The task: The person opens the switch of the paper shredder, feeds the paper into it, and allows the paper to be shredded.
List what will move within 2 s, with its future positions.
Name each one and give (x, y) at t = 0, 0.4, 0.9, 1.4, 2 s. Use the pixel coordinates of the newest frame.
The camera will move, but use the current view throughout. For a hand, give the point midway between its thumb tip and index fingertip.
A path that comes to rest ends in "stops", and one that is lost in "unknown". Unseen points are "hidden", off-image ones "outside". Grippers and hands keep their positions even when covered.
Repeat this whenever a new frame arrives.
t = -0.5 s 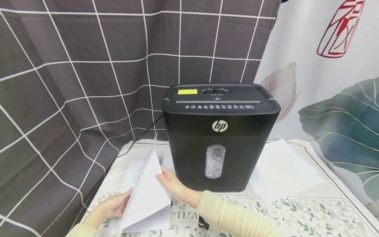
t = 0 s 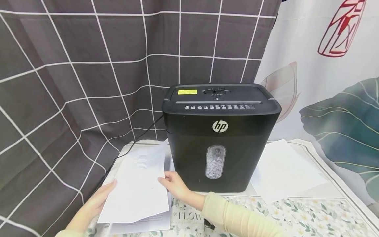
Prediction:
printed white paper sheet: (137, 186) (137, 174) (130, 171) (132, 154) (152, 131)
right hand: (159, 180) (163, 177) (168, 174) (178, 155) (207, 116)

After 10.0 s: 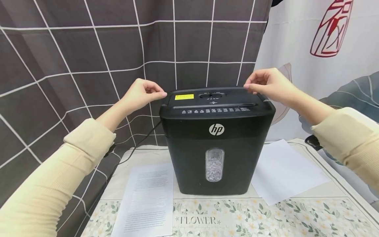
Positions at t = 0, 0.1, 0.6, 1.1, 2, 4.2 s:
left hand: (166, 95) (164, 95) (158, 100) (156, 112) (133, 155) unknown
right hand: (248, 88) (248, 88) (244, 88) (244, 102) (203, 183) (160, 197)

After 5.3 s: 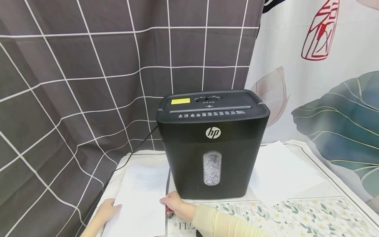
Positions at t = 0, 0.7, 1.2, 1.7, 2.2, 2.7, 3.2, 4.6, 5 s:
printed white paper sheet: (140, 200) (133, 197) (133, 190) (130, 205) (131, 195) (127, 172) (133, 135) (209, 68) (211, 83)
left hand: (119, 206) (111, 211) unknown
right hand: (162, 205) (160, 197) (163, 191) (165, 185) (172, 185) (176, 164) (191, 120) (251, 76) (253, 77)

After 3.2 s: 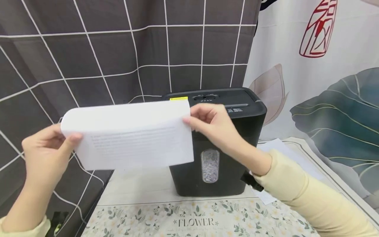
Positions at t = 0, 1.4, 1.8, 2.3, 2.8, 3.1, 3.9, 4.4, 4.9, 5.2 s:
printed white paper sheet: (130, 133) (206, 66) (208, 81) (208, 84) (208, 87) (208, 91) (207, 89) (208, 84) (207, 84) (207, 88)
left hand: (83, 131) (168, 78) (171, 84) (172, 86) (172, 92) (172, 96) (171, 99) (173, 97) (173, 100) (174, 101)
right hand: (188, 118) (248, 74) (250, 75) (249, 80) (250, 85) (251, 90) (248, 91) (249, 92) (247, 95) (247, 94)

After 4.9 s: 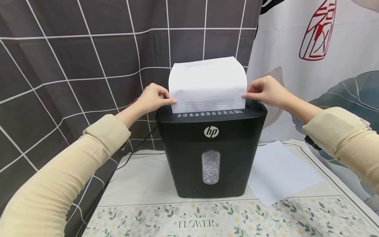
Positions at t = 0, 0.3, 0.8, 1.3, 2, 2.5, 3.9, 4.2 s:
printed white paper sheet: (208, 86) (208, 90) (209, 87) (208, 80) (209, 90) (209, 97) hidden hidden
left hand: (175, 102) (175, 102) (175, 102) (176, 100) (178, 99) (177, 100) (174, 102) (167, 100)

